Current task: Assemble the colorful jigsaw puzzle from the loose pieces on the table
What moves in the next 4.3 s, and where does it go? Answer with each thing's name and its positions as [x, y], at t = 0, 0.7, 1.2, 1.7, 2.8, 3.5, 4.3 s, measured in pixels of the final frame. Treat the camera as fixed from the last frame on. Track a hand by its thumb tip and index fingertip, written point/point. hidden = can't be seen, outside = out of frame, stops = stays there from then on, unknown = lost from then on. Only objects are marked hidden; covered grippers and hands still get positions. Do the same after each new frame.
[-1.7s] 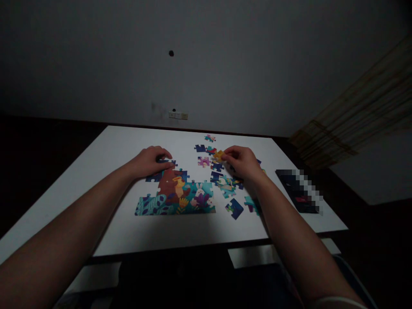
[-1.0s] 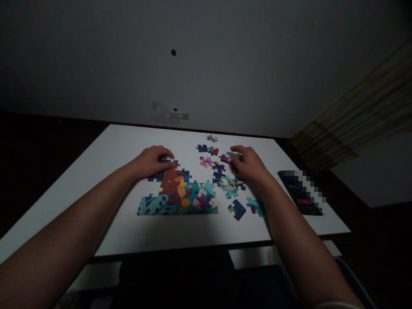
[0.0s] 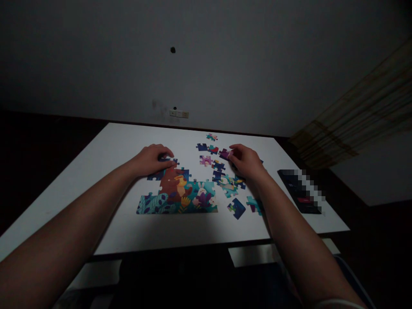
teal puzzle piece with white rabbit: [239, 182] [234, 183] [221, 202] [221, 204] [220, 201] stops
navy puzzle piece with pale green corner: [237, 208] [237, 208] [237, 208] [237, 208] [237, 208] [245, 201] [247, 197]
right hand: [229, 156]/[227, 149] [231, 183]/[230, 178] [226, 198]/[224, 197] [232, 196]/[230, 195] [243, 231]/[235, 216] [246, 211]/[241, 202] [228, 218]/[219, 208]

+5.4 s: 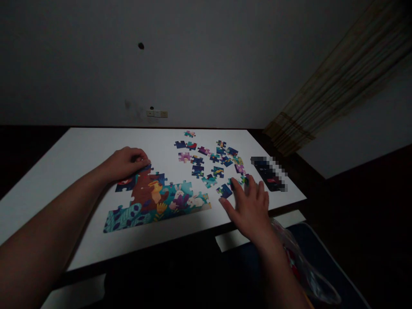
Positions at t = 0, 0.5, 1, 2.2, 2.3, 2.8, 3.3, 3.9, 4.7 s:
navy puzzle piece with pale green corner: [225, 191] [225, 177] hidden [223, 178] stops
turquoise patterned puzzle piece: [238, 182] [235, 170] hidden [233, 174] stops
corner puzzle piece with yellow leaves: hidden hidden hidden [237, 151] [237, 150] [237, 145] [216, 195] [217, 199] [215, 203]
right hand: [223, 197]/[233, 179] [220, 182]/[227, 167] [214, 175]/[209, 167] [235, 158]/[235, 150] [236, 158]/[236, 148] [233, 147]/[233, 148] [218, 196]/[212, 192] [215, 200]/[206, 197] [223, 149]/[223, 144]

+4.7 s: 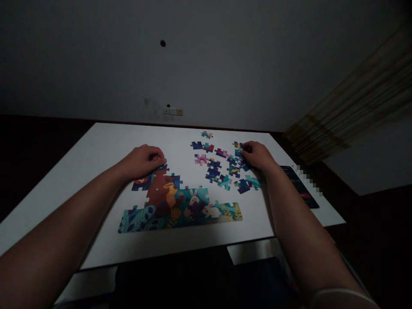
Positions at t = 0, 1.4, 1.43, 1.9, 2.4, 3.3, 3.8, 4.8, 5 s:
right hand: [242, 152]/[242, 147] [253, 151]/[249, 148] [254, 151]/[250, 148] [257, 153]/[253, 150] [240, 159]/[240, 154] [241, 157]/[240, 150] [245, 149]/[245, 145] [244, 151]/[242, 151] [242, 151]/[240, 152]

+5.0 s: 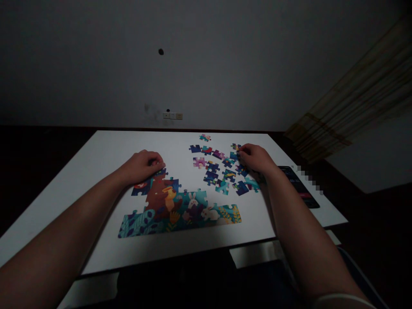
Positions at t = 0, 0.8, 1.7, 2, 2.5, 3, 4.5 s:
left hand: [165, 166]/[161, 168] [165, 166]/[161, 169] [154, 158]/[156, 157] stops
right hand: [240, 152]/[238, 153] [237, 154]/[235, 155] [237, 155]/[237, 156] [238, 154]/[234, 156] [265, 136]/[259, 135] [294, 133]/[293, 139] [283, 130]/[283, 137]

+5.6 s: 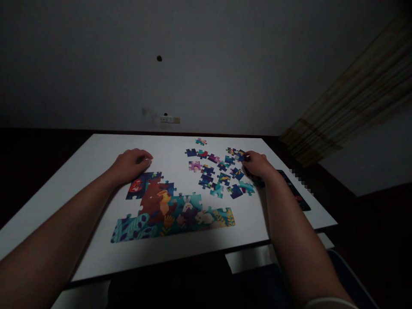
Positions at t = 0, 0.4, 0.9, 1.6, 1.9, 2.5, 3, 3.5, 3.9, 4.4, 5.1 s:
blue puzzle piece with red and teal tips: [245, 156] [241, 155] [267, 135] [242, 143] [238, 145] [235, 144] [235, 144] [235, 143] [235, 144] [232, 146] [215, 165]
right hand: [244, 162]/[243, 156] [242, 155]/[244, 157] [269, 135]/[271, 136] [247, 142]/[244, 142] [242, 146]/[241, 146] [239, 149]/[239, 146] [239, 150]/[238, 146] [237, 149]/[239, 146] [237, 149]/[238, 146] [234, 150]/[238, 148] [215, 169]/[215, 161]

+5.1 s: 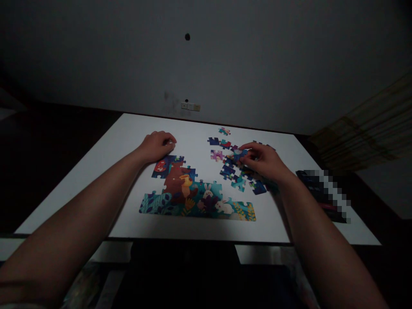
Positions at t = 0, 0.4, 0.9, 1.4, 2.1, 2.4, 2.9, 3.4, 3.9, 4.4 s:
blue puzzle piece with red and teal tips: [239, 156] [237, 159] [235, 154] [233, 156] [229, 157] [230, 157] [219, 174] [216, 175] stops
right hand: [238, 160]/[238, 152] [238, 162]/[241, 151] [236, 157]/[245, 155] [233, 162]/[243, 157] [233, 161]/[240, 158] [232, 163]/[240, 159] [224, 176]/[221, 168] [224, 179]/[219, 173] stops

